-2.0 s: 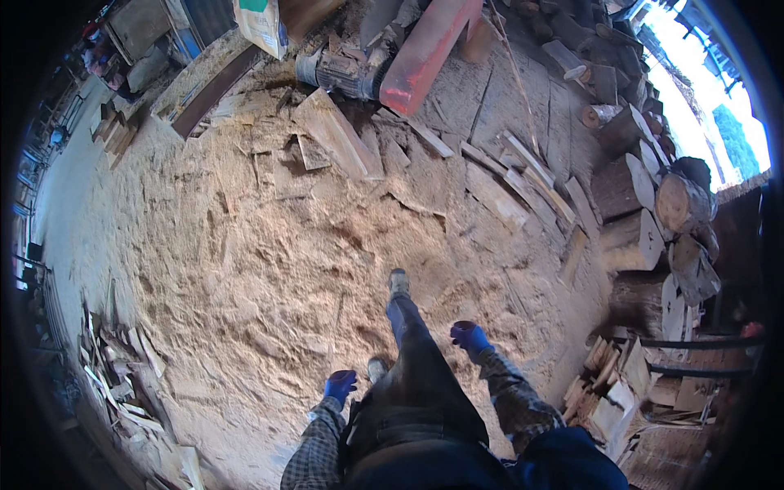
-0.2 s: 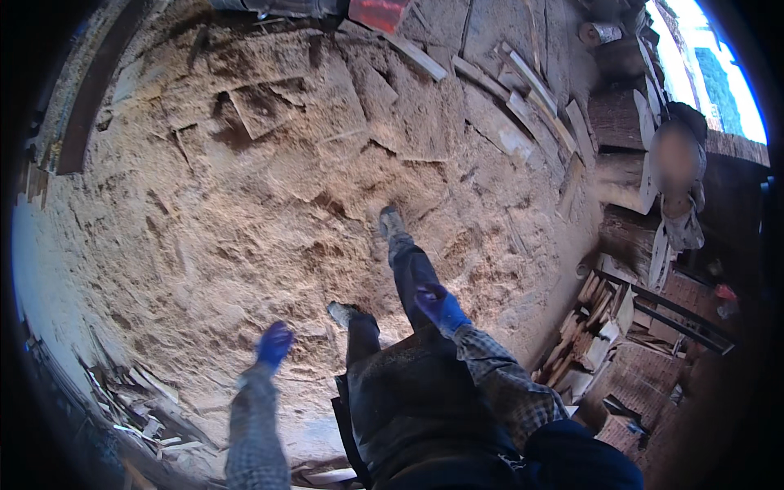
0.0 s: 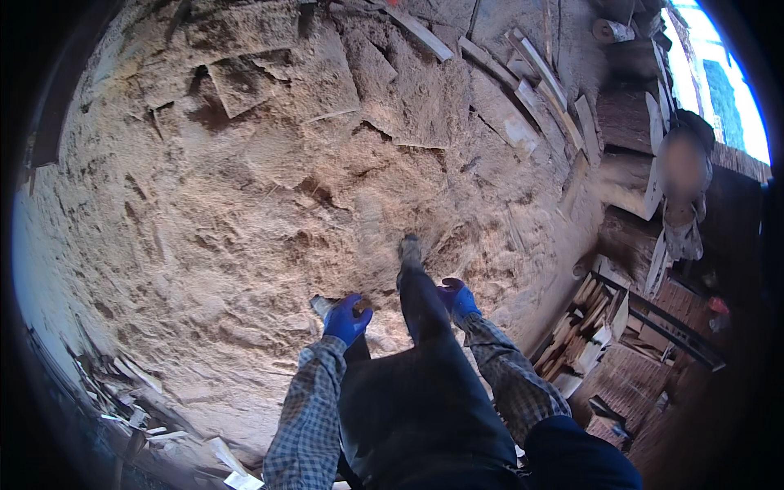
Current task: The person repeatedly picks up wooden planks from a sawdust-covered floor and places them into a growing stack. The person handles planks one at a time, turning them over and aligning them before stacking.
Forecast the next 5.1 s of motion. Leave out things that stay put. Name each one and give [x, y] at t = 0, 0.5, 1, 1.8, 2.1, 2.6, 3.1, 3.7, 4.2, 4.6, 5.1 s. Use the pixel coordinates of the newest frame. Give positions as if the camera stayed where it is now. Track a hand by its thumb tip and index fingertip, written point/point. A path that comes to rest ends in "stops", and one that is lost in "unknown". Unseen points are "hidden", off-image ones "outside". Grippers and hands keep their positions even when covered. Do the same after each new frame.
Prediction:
reddish-brown plank with bark edge: hidden [402, 184] [381, 218] [284, 311] [289, 355] [271, 353] [285, 339] [439, 194] [455, 193] [446, 186] [447, 187]
yellowish plank with dark centre streak: [323, 73] [323, 73] [323, 73] [323, 73] [323, 73] [323, 73] [323, 73] [323, 73] [371, 51] [326, 88] [346, 99]
left hand: [364, 313]/[354, 298] [375, 188]/[360, 165] [345, 260]/[341, 253] [295, 365]/[296, 355] [290, 404]/[277, 392] [233, 401]/[224, 397] [275, 379]/[274, 380] [398, 220]/[375, 205] [349, 93]/[344, 98] [324, 132]/[318, 140] [212, 261]/[191, 252]
right hand: [434, 287]/[439, 280] [439, 169]/[450, 167] [432, 180]/[420, 195] [305, 362]/[315, 363] [345, 285]/[347, 272] [293, 236]/[298, 229] [406, 261]/[412, 255] [439, 248]/[445, 227] [482, 227]/[481, 216] [470, 221]/[469, 210] [466, 220]/[467, 215]

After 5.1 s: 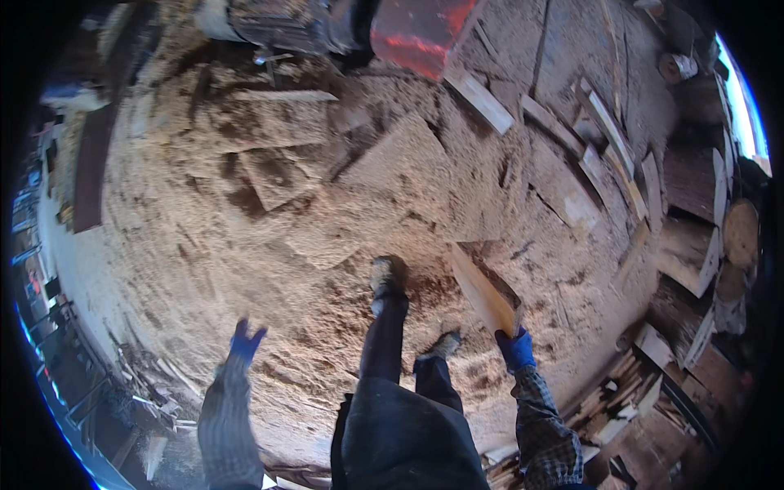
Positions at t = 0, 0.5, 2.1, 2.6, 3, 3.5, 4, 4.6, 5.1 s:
reddish-brown plank with bark edge: [485, 290] [478, 292] [495, 331] [563, 441] [612, 405] stops
yellowish plank with dark centre streak: [386, 184] [350, 233] [484, 251] [470, 373] [533, 386] [599, 414] [614, 410] stops
wide tapered orange plank: [279, 120] [279, 120] [279, 120] [279, 120] [279, 120] [279, 120] [279, 120] [279, 120] [250, 153]
left hand: [253, 333]/[234, 319] [309, 261]/[314, 249] [496, 274]/[493, 266] [479, 407]/[482, 389] [551, 459]/[544, 451] [624, 487]/[625, 478] [380, 360]/[366, 358] [298, 173]/[305, 174] [266, 212]/[275, 204]
right hand: [497, 330]/[501, 321] [486, 334]/[495, 321] [480, 360]/[491, 349] [557, 455]/[549, 453] [610, 474]/[615, 477] outside/[583, 487] [509, 411]/[505, 403] [436, 384]/[434, 380] [422, 363]/[416, 355]

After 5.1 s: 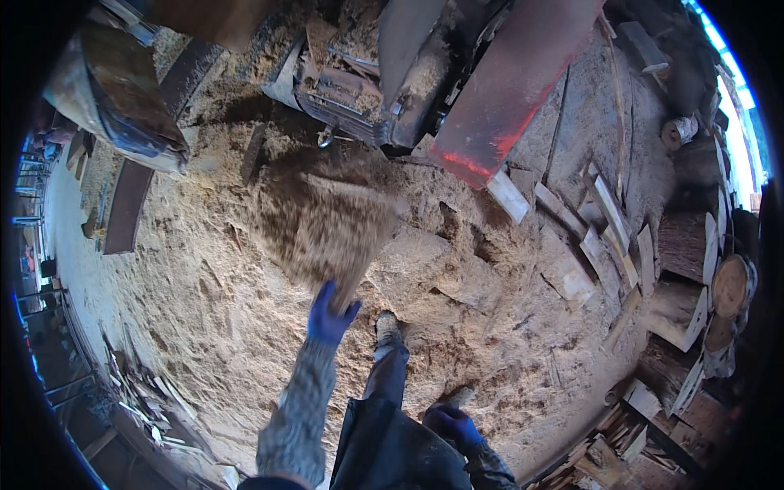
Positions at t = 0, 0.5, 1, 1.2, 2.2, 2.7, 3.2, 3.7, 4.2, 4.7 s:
wide tapered orange plank: [328, 233] [486, 359] [513, 317] [504, 322] [515, 432] outside outside stops
broad golden streaked plank: [211, 17] [211, 17] outside outside [470, 436] [564, 475] outside outside outside outside
left hand: [334, 284]/[339, 276] [439, 419]/[441, 403] [248, 25]/[220, 7] outside [501, 460]/[492, 447] [571, 489]/[564, 481] outside outside outside [539, 489]/[536, 487]
right hand: [443, 414]/[436, 408] [496, 401]/[489, 388] [532, 347]/[530, 341] [524, 357]/[522, 352] [539, 477]/[531, 468] outside outside outside outside outside

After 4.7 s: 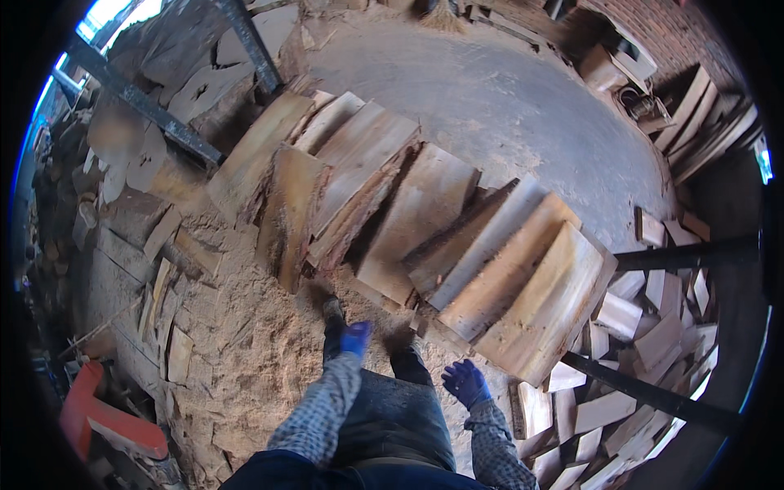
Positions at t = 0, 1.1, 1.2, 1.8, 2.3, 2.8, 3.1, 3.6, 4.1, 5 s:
yellowish plank with dark centre streak: [290, 214] [357, 191] [334, 204] hidden hidden hidden hidden hidden hidden hidden
long plank with pale patch: [188, 361] [188, 361] [188, 361] [188, 361] [188, 361] [184, 358] [191, 359] [207, 409] [269, 436] [243, 447]
smooth brown plank with small knots: hidden hidden hidden hidden hidden hidden hidden hidden [220, 369] [257, 426]
left hand: [374, 323]/[376, 325] [342, 282]/[346, 279] [327, 313]/[331, 313] [359, 441]/[369, 441] [252, 436]/[254, 434] [243, 390]/[247, 388] [222, 374]/[227, 369] [205, 421]/[208, 410] [253, 458]/[265, 454] [251, 461]/[260, 449]
right hand: [476, 363]/[462, 367] [415, 192]/[424, 186] [373, 234]/[376, 232] [273, 338]/[279, 334] [224, 330]/[231, 325] [193, 333]/[184, 323] [194, 339]/[190, 330] [199, 405]/[208, 403] [212, 364]/[208, 352] [235, 428]/[240, 418]

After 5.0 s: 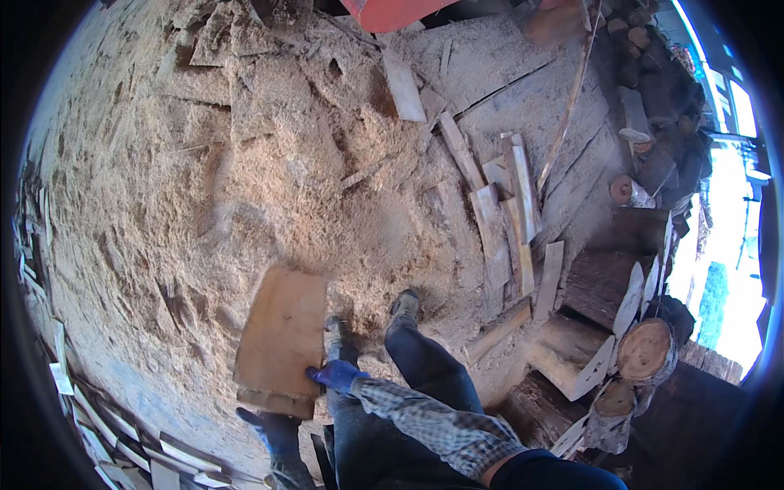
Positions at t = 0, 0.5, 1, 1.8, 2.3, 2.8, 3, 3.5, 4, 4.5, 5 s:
smooth brown plank with small knots: [283, 331] [285, 328] [288, 319] [282, 331] [288, 304] [286, 318] [286, 327] hidden hidden hidden hidden
pale flat plank: [403, 86] [403, 86] [403, 86] [403, 86] [414, 86] [410, 91] [368, 180] [270, 324] [272, 310] [263, 302] [261, 299]
sawdust-coated grey plank: hidden hidden hidden hidden hidden hidden hidden hidden [328, 169] [304, 162] [303, 160]
left hand: [244, 401]/[256, 385] [264, 376]/[255, 382] [275, 348]/[258, 356] [274, 348]/[253, 360] [264, 377]/[253, 387] [273, 351]/[255, 363] [270, 349]/[254, 356] [267, 364]/[251, 387] [261, 358]/[243, 375] [271, 341]/[252, 369] [266, 346]/[249, 373]
right hand: [307, 378]/[319, 381] [396, 203]/[405, 210] [464, 166]/[461, 172] [353, 192]/[351, 196] [429, 107]/[437, 105] [452, 130]/[447, 138] [431, 239]/[420, 238] [346, 301]/[344, 303] [336, 143]/[338, 150] [324, 187]/[329, 182] [289, 94]/[286, 66]

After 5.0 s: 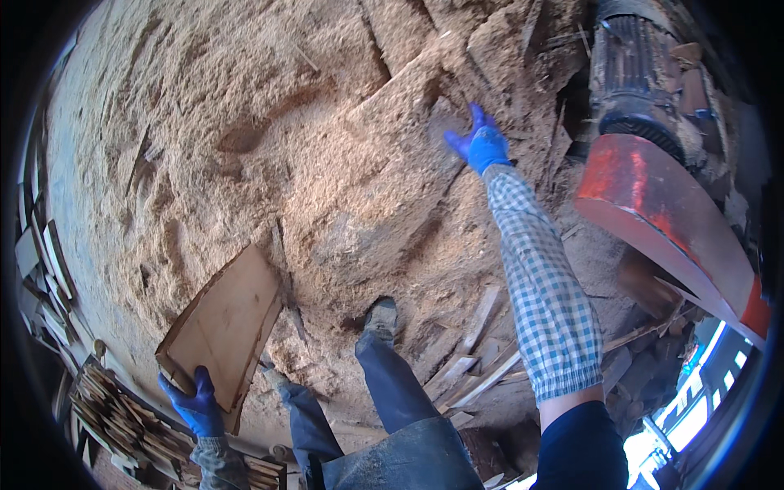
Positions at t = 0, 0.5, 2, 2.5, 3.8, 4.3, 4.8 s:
pale flat plank: [223, 325] [203, 344] [151, 394] hidden hidden hidden hidden
left hand: [196, 370]/[161, 369] [203, 365]/[165, 363] [182, 404]/[158, 380] outside [217, 470]/[202, 451] [284, 468]/[267, 435] [442, 90]/[416, 59]
right hand: [450, 137]/[479, 105] [437, 141]/[464, 125] unknown

